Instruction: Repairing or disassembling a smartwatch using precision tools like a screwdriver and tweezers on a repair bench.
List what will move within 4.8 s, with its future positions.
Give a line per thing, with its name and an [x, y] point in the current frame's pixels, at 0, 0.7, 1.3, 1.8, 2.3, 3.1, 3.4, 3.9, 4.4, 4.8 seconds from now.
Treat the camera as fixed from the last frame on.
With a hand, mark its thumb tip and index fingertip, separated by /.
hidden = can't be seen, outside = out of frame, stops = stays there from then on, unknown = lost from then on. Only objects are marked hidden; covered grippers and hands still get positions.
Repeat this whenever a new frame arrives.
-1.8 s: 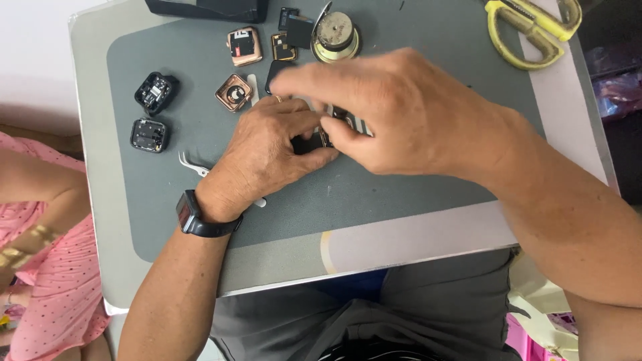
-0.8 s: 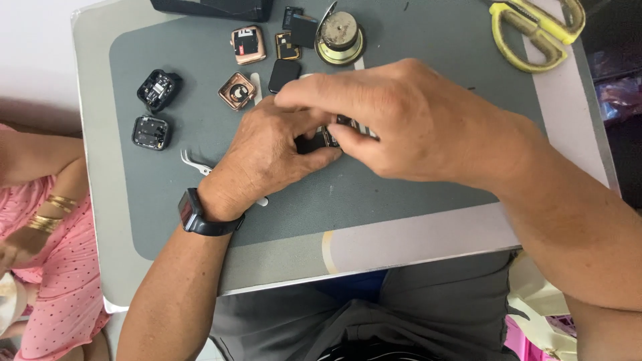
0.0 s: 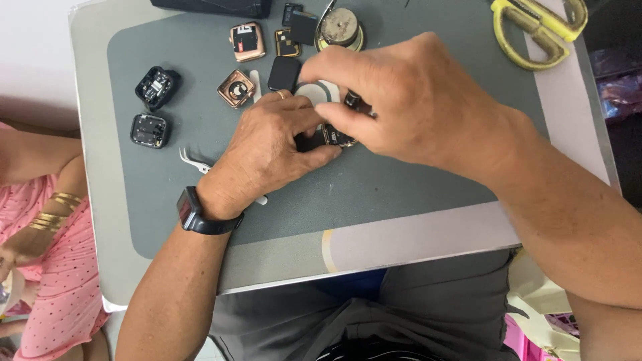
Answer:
black precision screwdriver: [353, 101] [348, 107] [348, 106] [341, 121] [350, 105] [342, 117] [344, 115] [349, 109] [346, 114] [342, 118]
left hand: [337, 148]/[312, 142] [336, 150]/[323, 136] [336, 149]/[300, 146] [331, 148]/[334, 129] [338, 148]/[299, 146] [330, 147]/[326, 135] [332, 148]/[318, 138] [336, 148]/[303, 143] [335, 149]/[329, 126] [331, 147]/[328, 131]
right hand: [333, 90]/[317, 83] [332, 105]/[293, 85] [322, 91]/[310, 84] [343, 118]/[276, 97] [326, 89]/[320, 82] [351, 117]/[282, 97] [337, 116]/[281, 98] [326, 106]/[310, 92] [351, 118]/[284, 101] [343, 118]/[280, 99]

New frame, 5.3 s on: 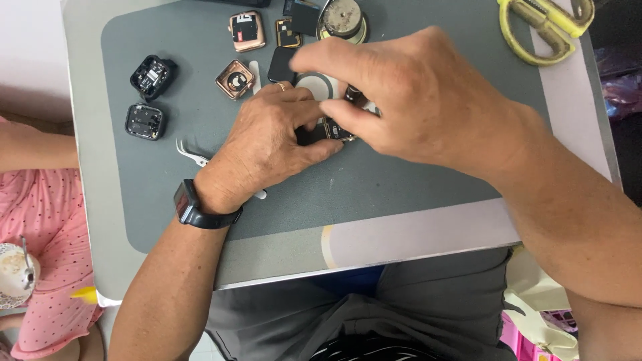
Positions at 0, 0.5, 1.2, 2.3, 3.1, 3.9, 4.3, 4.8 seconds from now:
black precision screwdriver: [353, 95] [350, 100] [346, 107] [355, 97] [350, 100] [345, 105] [349, 101] [351, 100]
left hand: [339, 143]/[309, 136] [326, 139]/[309, 135] [335, 140]/[325, 126] [339, 142]/[304, 140] [338, 142]/[307, 136] [333, 137]/[311, 137] [341, 139]/[312, 136] [338, 142]/[303, 138]
right hand: [335, 91]/[304, 67] [342, 111]/[280, 95] [340, 102]/[281, 82] [330, 78]/[316, 69] [332, 83]/[304, 70] [349, 97]/[293, 77] [341, 90]/[302, 76] [337, 76]/[321, 82]

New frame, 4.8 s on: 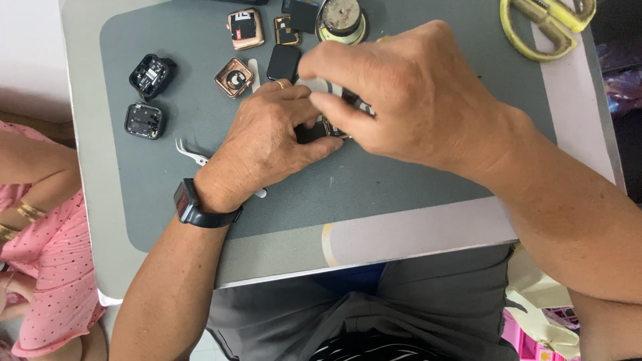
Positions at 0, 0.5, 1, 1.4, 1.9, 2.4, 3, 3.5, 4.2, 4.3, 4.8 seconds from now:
black precision screwdriver: [349, 97] [348, 100] [350, 95] [349, 99] [352, 96] [355, 99] [350, 103] [361, 86] [355, 90] [350, 102] [361, 80]
opened smartwatch body with black battery: [333, 127] [327, 126] [332, 126] [319, 130] [336, 124] [337, 127] [334, 126] [339, 125] stops
left hand: [337, 140]/[302, 136] [331, 137]/[319, 130] [337, 140]/[312, 132] [336, 135]/[330, 123] [340, 140]/[326, 126] [339, 140]/[309, 133] [340, 139]/[310, 133] [341, 139]/[314, 132] [340, 140]/[344, 112] [336, 139]/[319, 127] [341, 141]/[333, 121]
right hand: [335, 73]/[319, 80] [342, 98]/[295, 74] [347, 82]/[292, 62] [330, 115]/[288, 74] [351, 103]/[285, 72] [326, 91]/[307, 75] [351, 110]/[291, 75] [335, 78]/[317, 62] [345, 91]/[295, 69] [359, 108]/[286, 85] [337, 85]/[310, 50]

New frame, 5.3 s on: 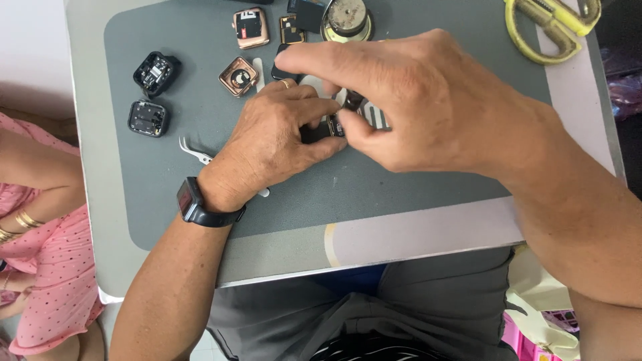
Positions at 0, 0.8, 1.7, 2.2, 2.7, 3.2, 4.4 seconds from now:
opened smartwatch body with black battery: [336, 125] [341, 126] [340, 126] [341, 126] [341, 127] [338, 125] [315, 114]
left hand: [340, 138]/[332, 124] [344, 140]/[306, 137] [343, 139]/[305, 139] [341, 141]/[312, 135] [344, 141]/[322, 131] [342, 140]/[333, 122] [322, 126]/[314, 114]
right hand: [359, 100]/[289, 60] [327, 88]/[317, 65] [332, 85]/[317, 70] [343, 93]/[306, 70] [343, 85]/[305, 59] [345, 100]/[290, 72] [346, 83]/[332, 90]

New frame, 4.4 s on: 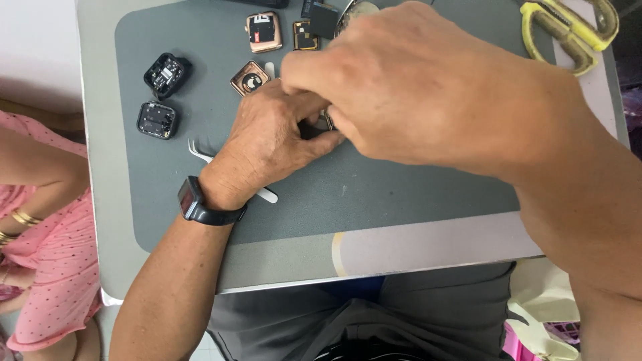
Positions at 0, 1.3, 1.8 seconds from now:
left hand: [335, 132]/[327, 120] [336, 133]/[343, 103] [338, 131]/[311, 126]
right hand: [364, 91]/[349, 98] [366, 88]/[292, 84] [331, 84]/[363, 79]

